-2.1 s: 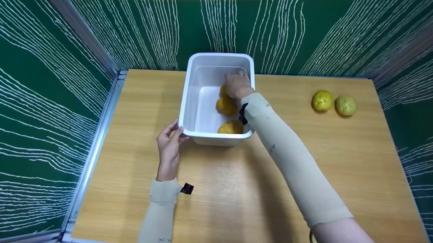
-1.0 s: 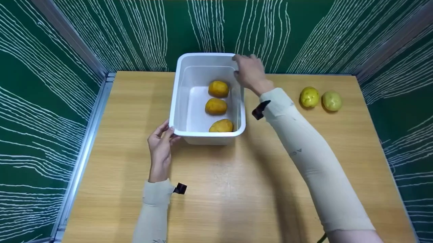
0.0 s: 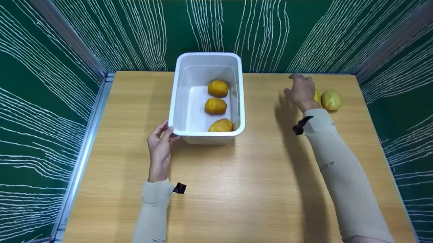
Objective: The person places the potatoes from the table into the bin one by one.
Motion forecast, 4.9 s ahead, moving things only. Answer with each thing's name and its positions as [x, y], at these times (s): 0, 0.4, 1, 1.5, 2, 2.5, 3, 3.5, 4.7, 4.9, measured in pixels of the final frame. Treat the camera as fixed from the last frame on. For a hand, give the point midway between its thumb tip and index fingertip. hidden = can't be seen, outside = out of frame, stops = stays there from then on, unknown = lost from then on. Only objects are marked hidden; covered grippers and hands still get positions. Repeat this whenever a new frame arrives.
glossy yellow potato: [314, 97] [312, 96] [308, 95] [309, 96] [308, 96] [308, 97] [307, 97] [307, 97] [302, 95] [299, 92]
right hand: [296, 82] [304, 88] [311, 94] [314, 96] [316, 97] [315, 97] [315, 97] [314, 98] [309, 93] [305, 90]

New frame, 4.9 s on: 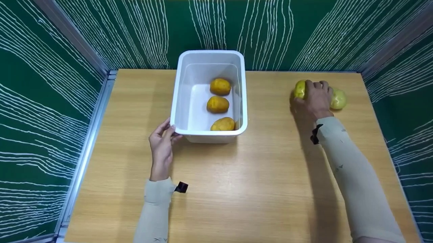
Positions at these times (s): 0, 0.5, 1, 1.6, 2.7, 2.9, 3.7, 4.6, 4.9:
glossy yellow potato: [303, 90] [293, 84] [285, 76] [272, 67] [238, 57] [231, 58] [214, 64] [207, 69] [205, 74]
right hand: [309, 88] [299, 83] [292, 75] [280, 65] [244, 56] [238, 58] [221, 64] [214, 68] [211, 73]

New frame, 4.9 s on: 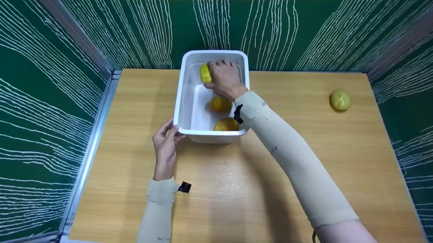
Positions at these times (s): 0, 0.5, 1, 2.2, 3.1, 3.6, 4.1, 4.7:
glossy yellow potato: [208, 74] [208, 82] [205, 86] [205, 90] [207, 95] stops
right hand: [214, 73] [214, 81] [212, 85] [211, 83] [222, 74] [239, 67] [268, 68] [302, 78]

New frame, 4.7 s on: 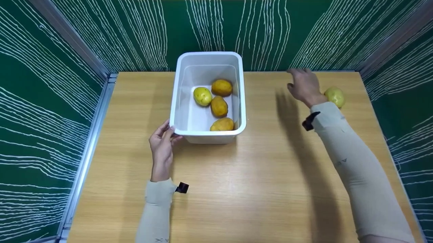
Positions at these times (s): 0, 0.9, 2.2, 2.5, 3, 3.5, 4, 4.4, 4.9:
pale green potato: [334, 97] hidden [333, 97] [333, 99] [333, 101] [329, 98] [318, 90] [304, 86] [289, 82]
right hand: [296, 77] [332, 89] [341, 97] [343, 97] [342, 99] [337, 96] [326, 88] [312, 85] [297, 82]

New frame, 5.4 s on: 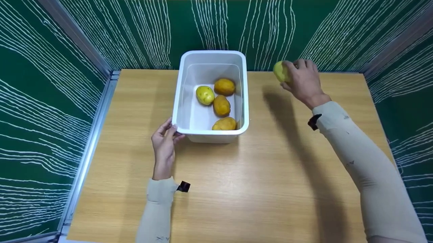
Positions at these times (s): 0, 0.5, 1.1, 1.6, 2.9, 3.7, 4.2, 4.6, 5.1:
pale green potato: [283, 72] [266, 66] [247, 64] [232, 65] [207, 82] [200, 100] [199, 107] stops
right hand: [291, 72] [274, 67] [254, 66] [239, 66] [214, 83] [207, 101] [208, 107] stops

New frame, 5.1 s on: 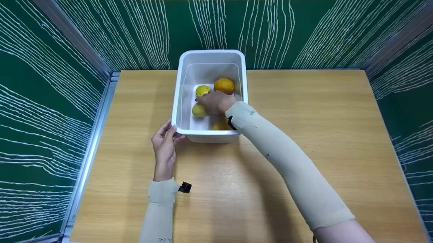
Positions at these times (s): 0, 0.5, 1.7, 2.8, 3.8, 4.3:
left hand: [183, 122] [183, 121] [183, 121] [183, 121] [162, 119] [160, 123]
right hand: [211, 106] [213, 106] [261, 75] [292, 98] [303, 110] [301, 113]

